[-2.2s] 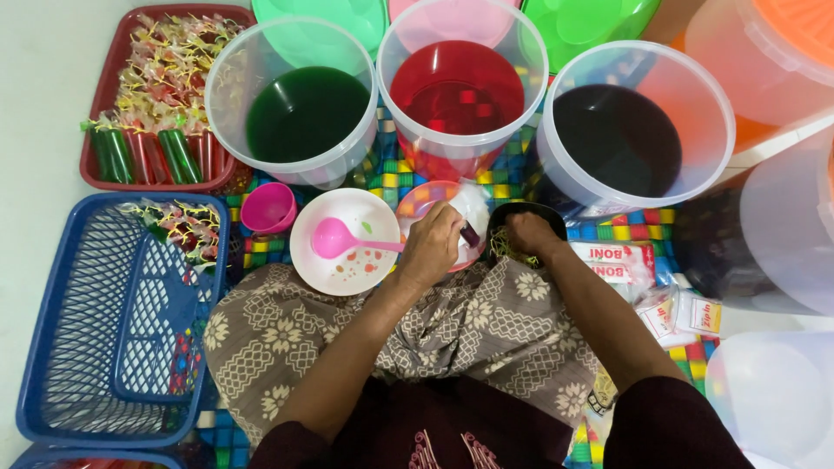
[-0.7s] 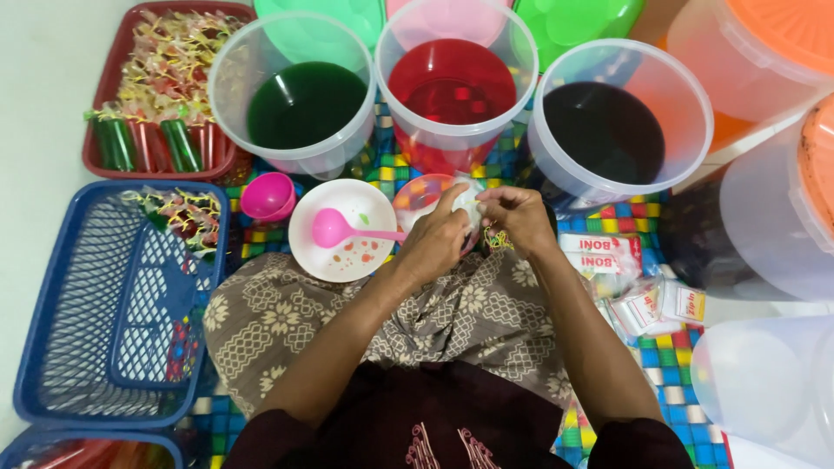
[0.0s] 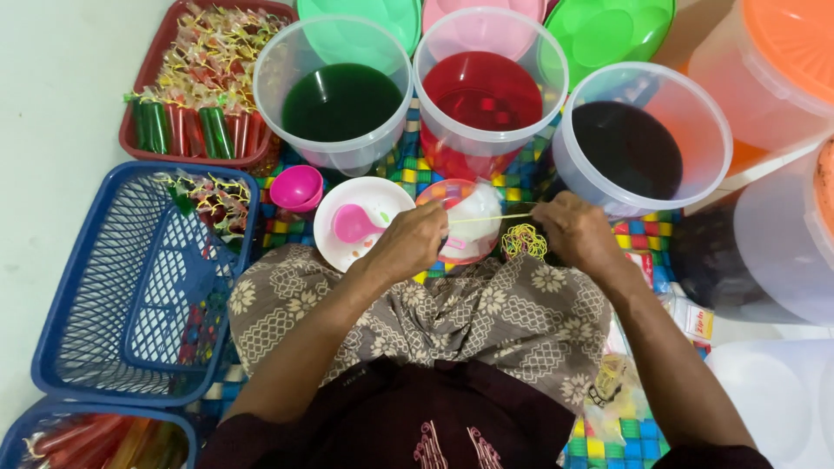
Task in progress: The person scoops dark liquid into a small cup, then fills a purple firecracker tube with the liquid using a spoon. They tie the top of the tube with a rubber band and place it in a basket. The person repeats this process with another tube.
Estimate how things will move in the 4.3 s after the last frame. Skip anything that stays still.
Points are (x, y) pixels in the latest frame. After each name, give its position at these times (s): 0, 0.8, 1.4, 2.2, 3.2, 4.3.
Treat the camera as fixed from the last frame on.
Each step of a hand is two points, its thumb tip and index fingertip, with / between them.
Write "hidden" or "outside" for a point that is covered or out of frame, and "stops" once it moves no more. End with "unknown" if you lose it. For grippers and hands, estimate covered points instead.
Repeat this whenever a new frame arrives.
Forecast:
dark purple filled plastic tube: (443, 234) (433, 250) (369, 244) (397, 266) (428, 284) (414, 287)
yellow rubber band: (489, 218) (435, 216) (395, 217) (422, 222) (420, 232) (428, 238)
left hand: (442, 233)/(440, 237) (437, 234)/(431, 237) (366, 223)/(365, 229) (400, 231)/(402, 233) (401, 238)/(404, 236) (420, 231)/(423, 233)
right hand: (543, 218)/(530, 215) (439, 216)/(437, 212) (424, 219)/(424, 218) (442, 215)/(439, 221) (435, 233)/(439, 234) (445, 240)/(440, 246)

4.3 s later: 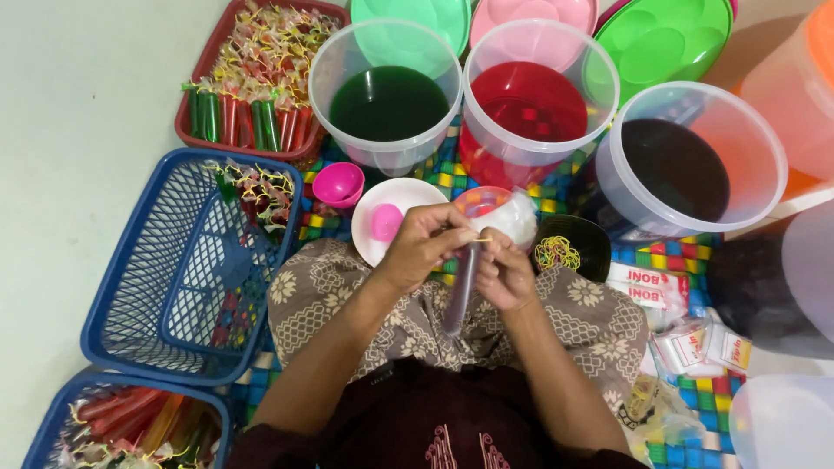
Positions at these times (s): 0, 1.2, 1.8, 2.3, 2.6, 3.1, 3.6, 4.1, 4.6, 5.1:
dark purple filled plastic tube: (461, 287) (458, 301) (456, 248) (496, 216) (444, 285) (453, 249) (445, 249) (446, 255) (439, 256) (437, 252)
yellow rubber band: (480, 240) (473, 267) (463, 240) (461, 243) (480, 252) (455, 241) (446, 236) (452, 234) (441, 245) (437, 239)
left hand: (478, 231)/(479, 234) (477, 257)/(480, 256) (443, 236)/(447, 237) (471, 214)/(474, 216) (470, 244)/(469, 248) (445, 238)/(445, 241) (442, 239)/(440, 240) (442, 240)/(441, 235) (429, 249)/(429, 251) (431, 237)/(433, 238)
right hand: (492, 244)/(487, 249) (479, 272)/(471, 272) (482, 248)/(475, 249) (468, 261)/(458, 260) (498, 255)/(490, 261) (474, 244)/(460, 234) (450, 243)/(449, 239) (454, 241)/(449, 242) (447, 249)/(444, 256) (442, 243)/(438, 242)

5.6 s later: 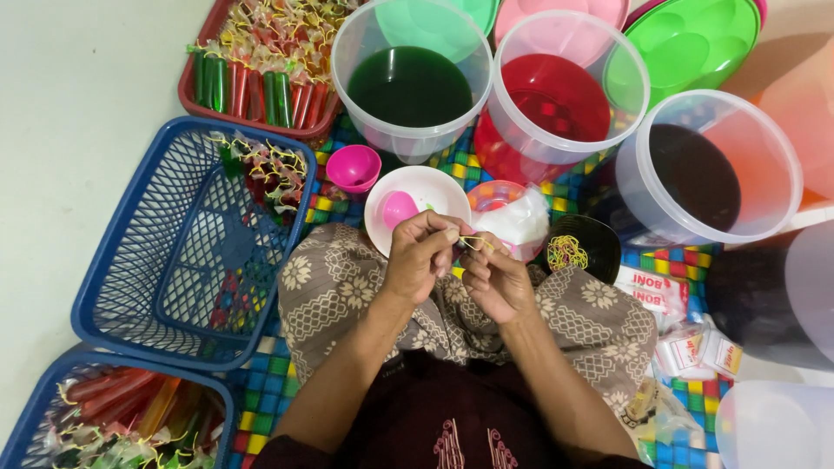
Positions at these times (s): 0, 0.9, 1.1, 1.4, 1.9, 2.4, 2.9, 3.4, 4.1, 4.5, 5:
dark purple filled plastic tube: (460, 249) (464, 250) (456, 250) (442, 244) (423, 246) (423, 246) (419, 252) (437, 261) (345, 232) (261, 196) (272, 206)
yellow rubber band: (472, 241) (469, 236) (456, 230) (432, 256) (432, 260) (432, 261) (427, 262) (441, 256) (348, 223) (265, 186) (269, 192)
left hand: (456, 232)/(450, 231) (469, 234)/(474, 231) (450, 209)/(450, 209) (426, 202)/(424, 204) (416, 201)/(416, 200) (412, 201)/(414, 200) (407, 208)/(405, 210) (443, 253)/(444, 249) (362, 246)/(355, 224) (279, 201)/(267, 186) (280, 209)/(274, 200)
right hand: (484, 249)/(478, 246) (472, 239)/(468, 241) (467, 241)/(462, 239) (437, 286)/(430, 285) (446, 286)/(438, 287) (442, 284)/(435, 287) (438, 280)/(432, 286) (446, 259)/(440, 263) (361, 223)/(361, 234) (269, 184)/(271, 192) (276, 194)/(286, 197)

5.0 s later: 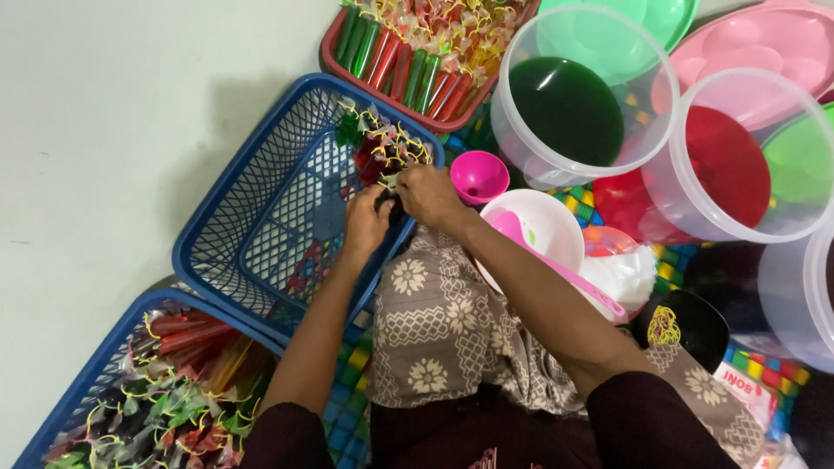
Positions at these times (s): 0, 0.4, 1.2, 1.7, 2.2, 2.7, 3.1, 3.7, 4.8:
dark purple filled plastic tube: (387, 198) (384, 200) (378, 197) (359, 211) (358, 200) (348, 147) (346, 143) (349, 136) (360, 137)
left hand: (392, 202)/(388, 191) (390, 211)/(383, 203) (384, 205)/(377, 194) (363, 217)/(341, 205) (362, 205)/(360, 209) (349, 153)/(346, 148) (354, 148)/(347, 142) (351, 148)/(347, 142) (533, 224)/(538, 214)
right hand: (397, 188)/(404, 193) (399, 191)/(404, 192) (459, 213)/(459, 210) (515, 251)/(513, 252) (479, 245)/(478, 244) (409, 224)/(408, 221) (373, 186)/(368, 185) (365, 152)/(353, 132) (564, 216)/(558, 209)

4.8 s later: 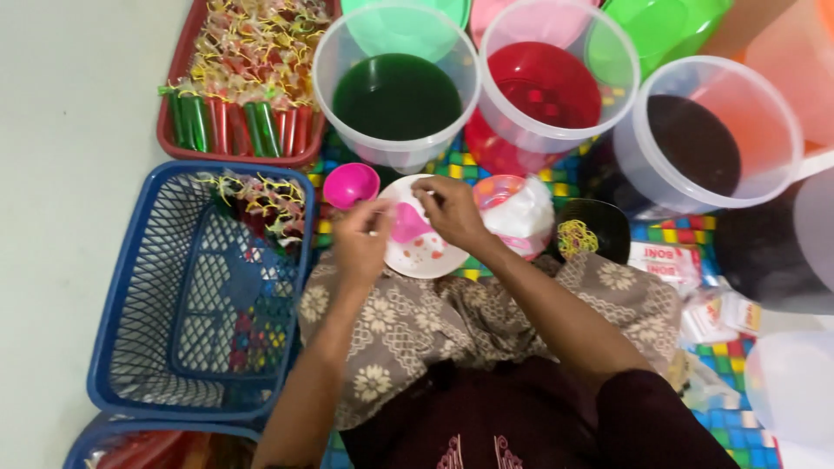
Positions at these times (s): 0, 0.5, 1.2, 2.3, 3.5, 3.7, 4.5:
empty clear plastic sleeve: hidden hidden (537, 189) (565, 186) (538, 264) (495, 274) (479, 293)
left hand: (391, 210)/(391, 200) (409, 243)/(411, 237) (416, 242)/(418, 236) (488, 236)/(484, 217) (505, 295)/(505, 290) (456, 268)/(454, 259) (484, 270)/(484, 264)
right hand: (419, 190)/(411, 187) (540, 208)/(537, 208) (539, 171)/(543, 174) (582, 178)/(579, 183) (588, 235)/(587, 237) (549, 281)/(549, 283) (478, 284)/(475, 280)

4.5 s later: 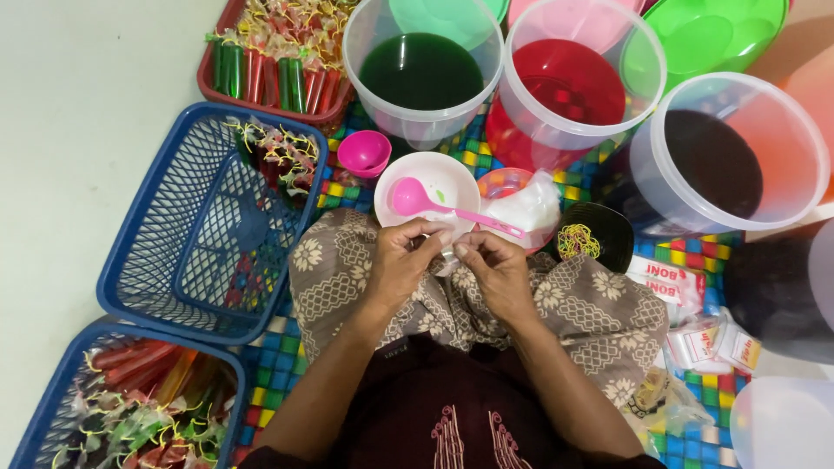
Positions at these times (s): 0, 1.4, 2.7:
empty clear plastic sleeve: (447, 254) (446, 255) (365, 202)
left hand: (453, 231)/(455, 226) (447, 257)/(449, 250) (363, 196)/(366, 193)
right hand: (448, 247)/(447, 243) (453, 254)/(449, 241) (402, 175)/(400, 161)

